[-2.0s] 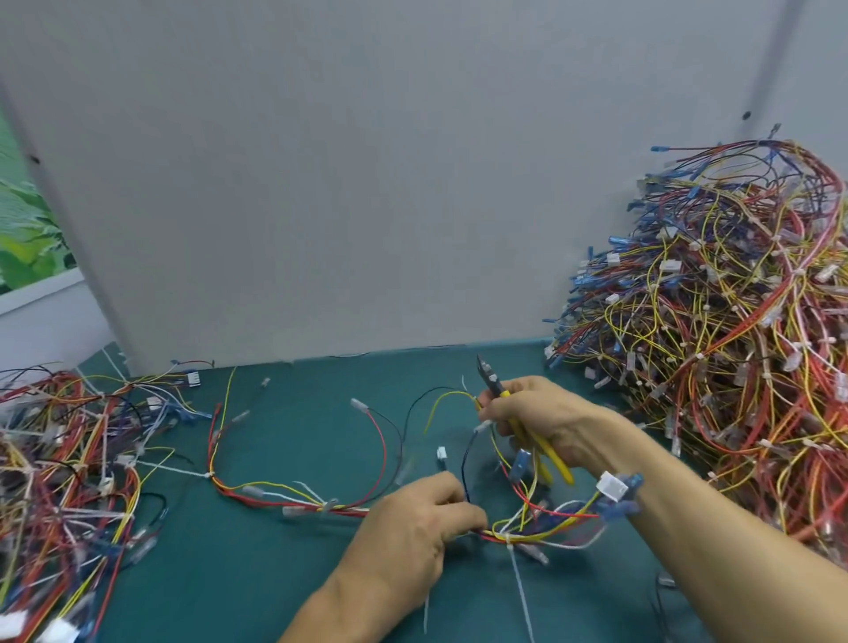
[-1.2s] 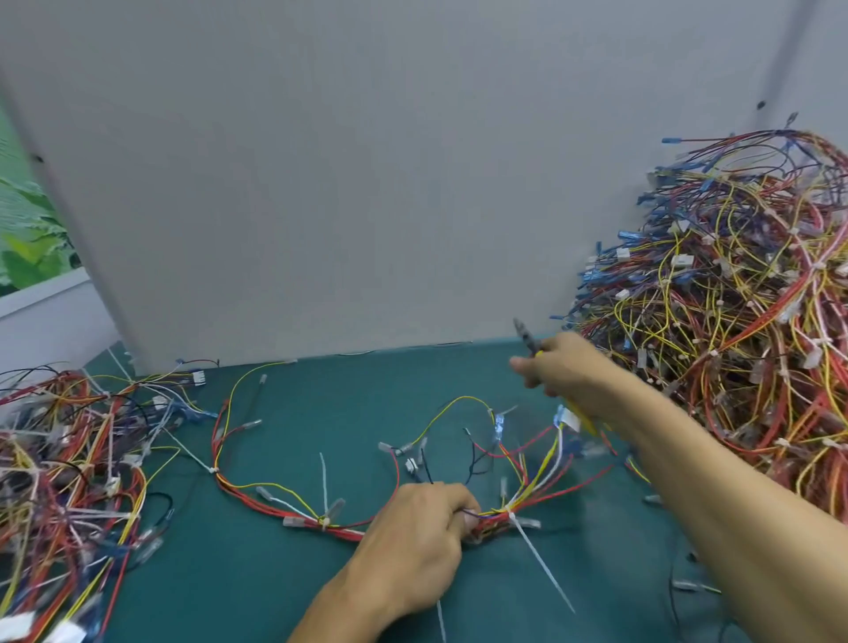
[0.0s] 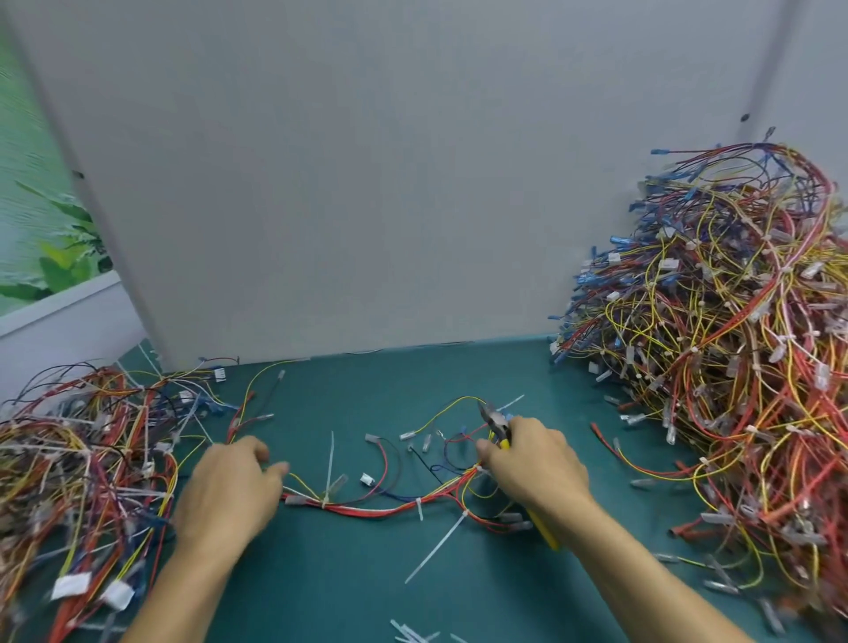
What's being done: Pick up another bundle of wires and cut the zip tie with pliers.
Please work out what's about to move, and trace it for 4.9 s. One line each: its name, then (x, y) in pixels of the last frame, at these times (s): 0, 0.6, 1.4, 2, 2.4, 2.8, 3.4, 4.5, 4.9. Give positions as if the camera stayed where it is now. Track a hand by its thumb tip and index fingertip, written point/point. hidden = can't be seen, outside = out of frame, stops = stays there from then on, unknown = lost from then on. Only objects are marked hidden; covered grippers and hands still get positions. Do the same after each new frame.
yellow-handled cutting pliers: (513, 461) (540, 484) (549, 483) (575, 460) (581, 439) (584, 436) (565, 450) (558, 489) (551, 496)
red and yellow wire harness: (378, 512) (425, 575) (430, 557) (428, 559) (432, 560) (473, 542) (405, 559) (444, 555) (443, 557)
white zip tie tails: hidden hidden hidden (557, 505) (561, 507) (559, 507) (555, 509) (476, 467) (475, 467)
left hand: (285, 457)/(267, 451) (359, 497)/(379, 473) (325, 477)/(327, 474) (308, 468)/(324, 455) (381, 452)/(383, 448) (501, 493)/(503, 486) (529, 533)/(510, 511) (477, 472)/(481, 475) (480, 473)/(483, 477)
right hand: (480, 436)/(503, 446) (522, 472)/(537, 481) (510, 467)/(547, 476) (530, 425)/(569, 458) (540, 408)/(549, 429) (560, 435)/(581, 434) (558, 460)/(579, 463) (568, 471)/(555, 455) (563, 481)/(555, 470)

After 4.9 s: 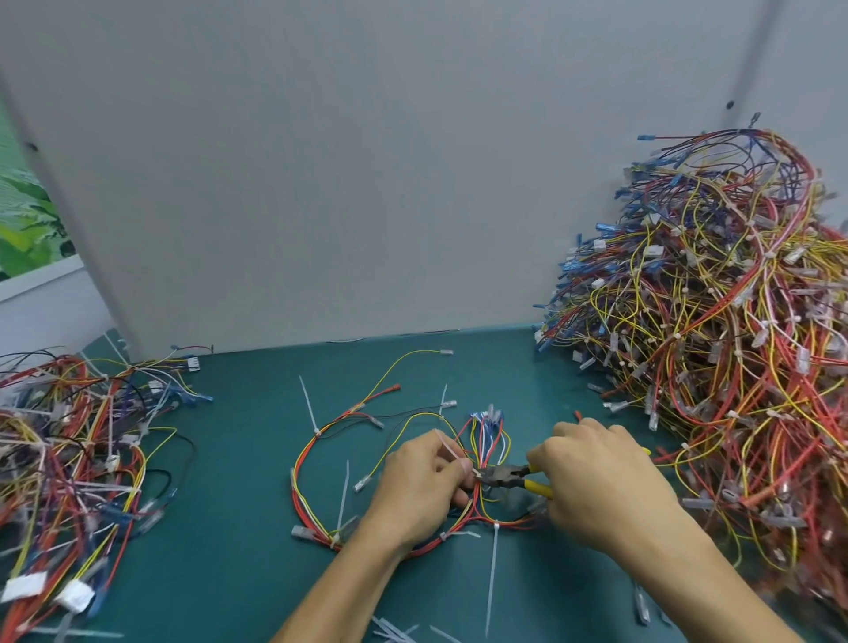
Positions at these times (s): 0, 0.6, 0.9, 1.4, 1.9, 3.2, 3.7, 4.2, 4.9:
yellow-handled cutting pliers: (534, 484) (535, 484) (537, 485) (535, 483) (549, 469) (561, 485) (550, 503) stops
red and yellow wire harness: (424, 548) (425, 547) (427, 548) (426, 546) (326, 533) stops
left hand: (462, 462)/(466, 466) (461, 463)/(467, 468) (462, 463)/(468, 468) (460, 459)/(464, 463) (483, 488)/(500, 492) (480, 479)/(481, 479) (479, 474)/(477, 474) stops
right hand: (546, 469)/(538, 458) (542, 468)/(534, 460) (544, 471)/(540, 463) (559, 480)/(550, 470) (562, 466)/(558, 458) (573, 478)/(554, 462) (559, 491)/(548, 469) (552, 484)/(536, 465) (551, 501)/(545, 486)

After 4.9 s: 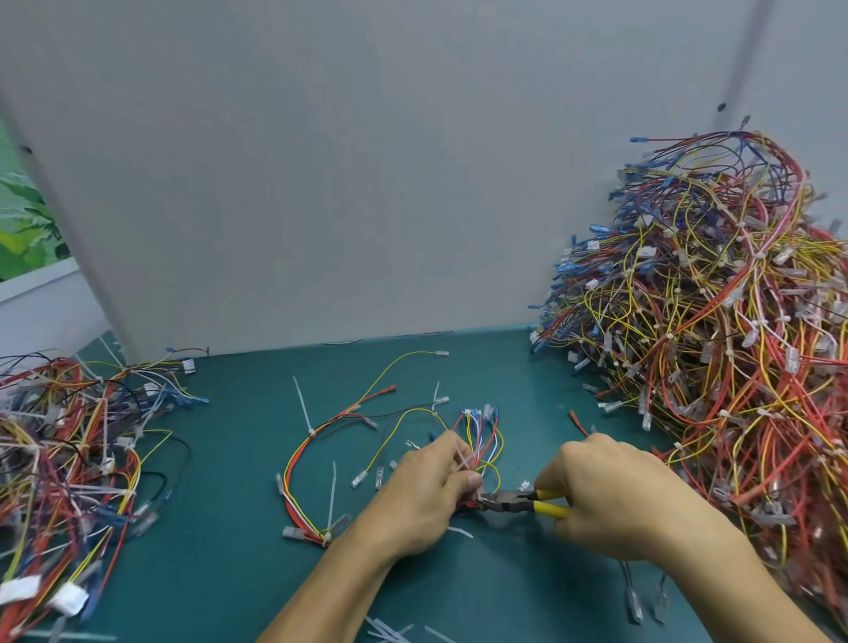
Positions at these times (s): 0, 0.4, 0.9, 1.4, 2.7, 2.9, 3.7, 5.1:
yellow-handled cutting pliers: (539, 504) (539, 505) (536, 501) (520, 496) (494, 519) (493, 520) (490, 521) (482, 519)
red and yellow wire harness: (326, 538) (326, 539) (418, 536) (438, 524) (414, 531) (413, 532) (412, 535) (387, 530)
white zip tie tails: (464, 460) (464, 460) (444, 448) hidden (411, 479) (410, 479) (410, 481) (374, 457)
left hand: (475, 469)/(471, 471) (474, 470)/(472, 472) (460, 454)/(447, 456) (421, 533)/(407, 515) (421, 477)/(416, 490) (420, 477)/(417, 491) (423, 480)/(416, 494) (387, 466)/(386, 475)
right hand: (545, 501)/(539, 486) (550, 500)/(547, 494) (559, 499)/(572, 504) (542, 493)/(536, 485) (517, 514)/(512, 509) (512, 514)/(510, 509) (514, 506)/(506, 502) (478, 505)/(478, 490)

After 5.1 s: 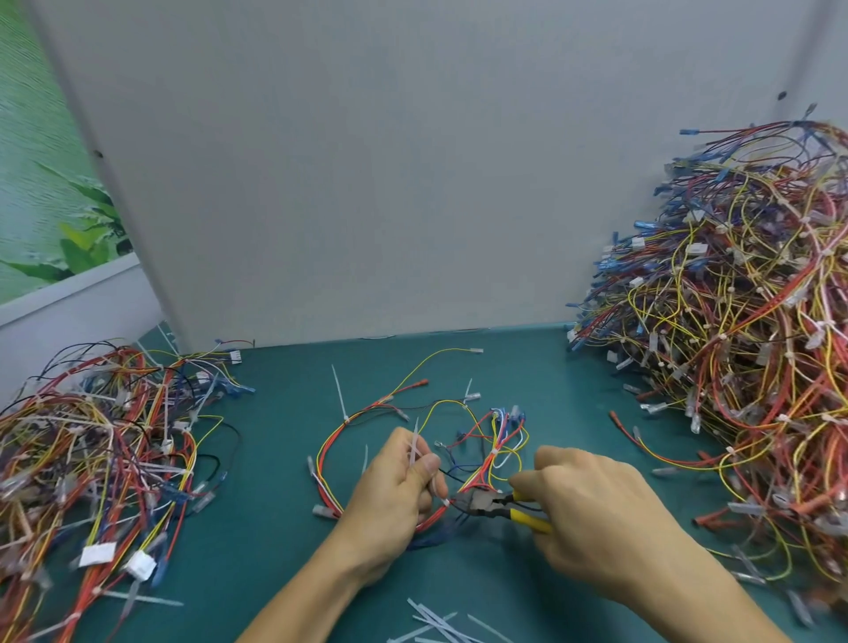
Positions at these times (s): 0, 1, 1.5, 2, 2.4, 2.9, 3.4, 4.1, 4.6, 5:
yellow-handled cutting pliers: (523, 514) (521, 509) (525, 516) (525, 499) (504, 530) (497, 550) (498, 539) (491, 542) (491, 541) (548, 486)
red and yellow wire harness: (429, 520) (431, 517) (421, 523) (442, 527) (464, 537) (462, 540) (461, 540) (462, 539) (464, 539) (504, 549)
white zip tie tails: (416, 448) (415, 447) (342, 412) (377, 468) (403, 470) (413, 483) (412, 480) (414, 481) (417, 481) (446, 476)
left hand: (429, 458)/(428, 466) (429, 447)/(428, 456) (359, 426)/(357, 426) (387, 484)/(392, 496) (423, 486)/(418, 489) (430, 507)/(429, 511) (425, 505)/(422, 513) (429, 506)/(428, 513) (430, 503)/(430, 512) (465, 499)/(455, 508)
right hand: (520, 500)/(519, 485) (524, 504)/(529, 490) (559, 561)/(551, 534) (523, 481)/(519, 455) (527, 581)/(524, 545) (492, 532)/(491, 510) (495, 521)/(496, 503) (495, 529)/(497, 520) (506, 529)/(501, 522) (548, 478)/(559, 473)

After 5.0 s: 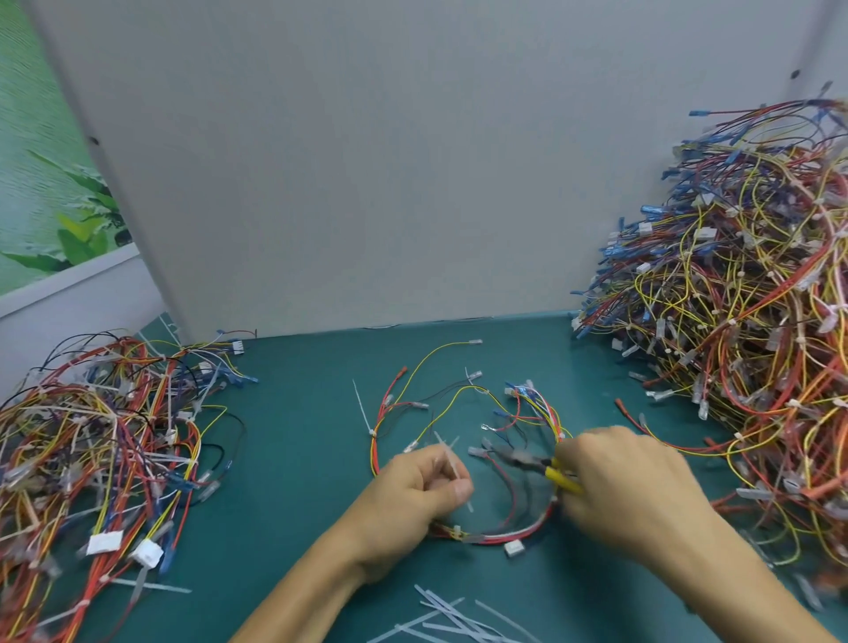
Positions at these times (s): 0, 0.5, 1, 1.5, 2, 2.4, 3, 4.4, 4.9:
yellow-handled cutting pliers: (554, 473) (498, 488) (518, 509) (541, 491) (503, 508) (475, 519) (456, 519) (533, 453) (502, 377)
red and yellow wire harness: (510, 536) (506, 551) (534, 566) (564, 559) (546, 581) (604, 544) (604, 553) (597, 560) (595, 561)
white zip tie tails: (452, 464) (337, 396) (364, 431) (389, 462) (387, 463) (380, 452) (380, 448) (353, 417) (368, 403)
left hand: (471, 486)/(461, 495) (350, 399)/(369, 412) (390, 469)/(392, 433) (406, 471)/(396, 478) (412, 473)/(418, 477) (413, 472)/(399, 477) (413, 470)/(397, 478) (362, 414)/(365, 435) (399, 412)/(404, 411)
right hand: (555, 465)/(565, 460) (497, 498)/(510, 486) (503, 533)/(511, 483) (520, 512)/(541, 481) (497, 509)/(505, 494) (475, 512)/(478, 503) (465, 511)/(459, 492) (527, 447)/(534, 439) (514, 386)/(504, 368)

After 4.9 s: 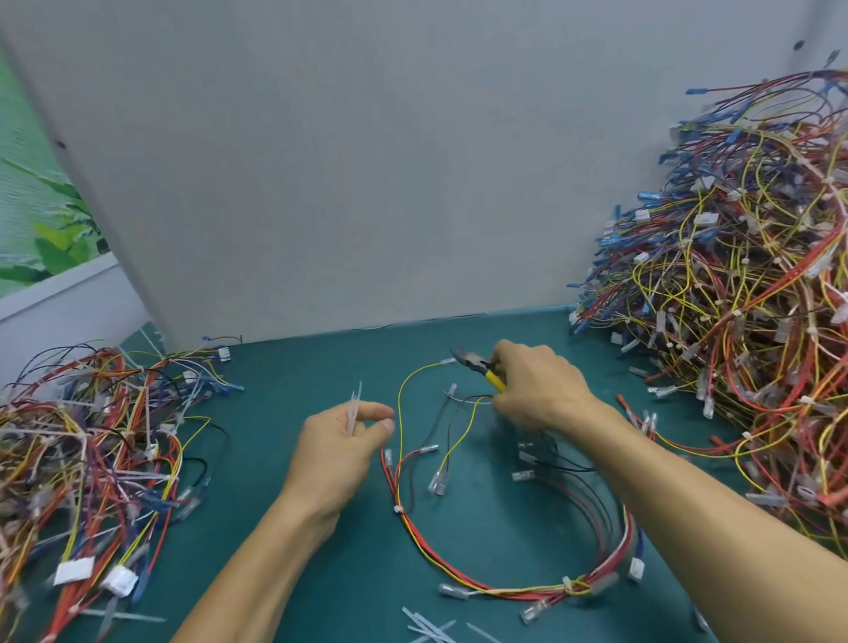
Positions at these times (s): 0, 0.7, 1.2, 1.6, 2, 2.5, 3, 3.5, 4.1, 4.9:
yellow-handled cutting pliers: (496, 378) (505, 390) (497, 384) (484, 393) (524, 390) (528, 416) (530, 427) (526, 430) (579, 447) (581, 435)
red and yellow wire harness: (596, 573) (573, 595) (570, 593) (571, 596) (569, 597) (568, 596) (568, 596) (568, 595) (568, 586) (507, 521)
white zip tie tails: (354, 411) (409, 392) (412, 376) (422, 382) (414, 387) (435, 395) (450, 400) (450, 397) (484, 463) outside
left hand: (386, 419)/(392, 418) (423, 387)/(469, 397) (437, 369)/(424, 387) (469, 395)/(448, 409) (455, 397)/(443, 409) (463, 392)/(468, 407) (475, 403)/(471, 425) (469, 405)/(464, 425) (473, 460)/(461, 501) outside
right hand: (507, 387)/(497, 369) (480, 406)/(478, 386) (481, 391)/(483, 376) (467, 403)/(472, 388) (521, 407)/(506, 399) (537, 428)/(526, 445) (546, 426)/(522, 419) (534, 435)/(532, 441) (567, 450)/(577, 441) (573, 437)/(571, 431)

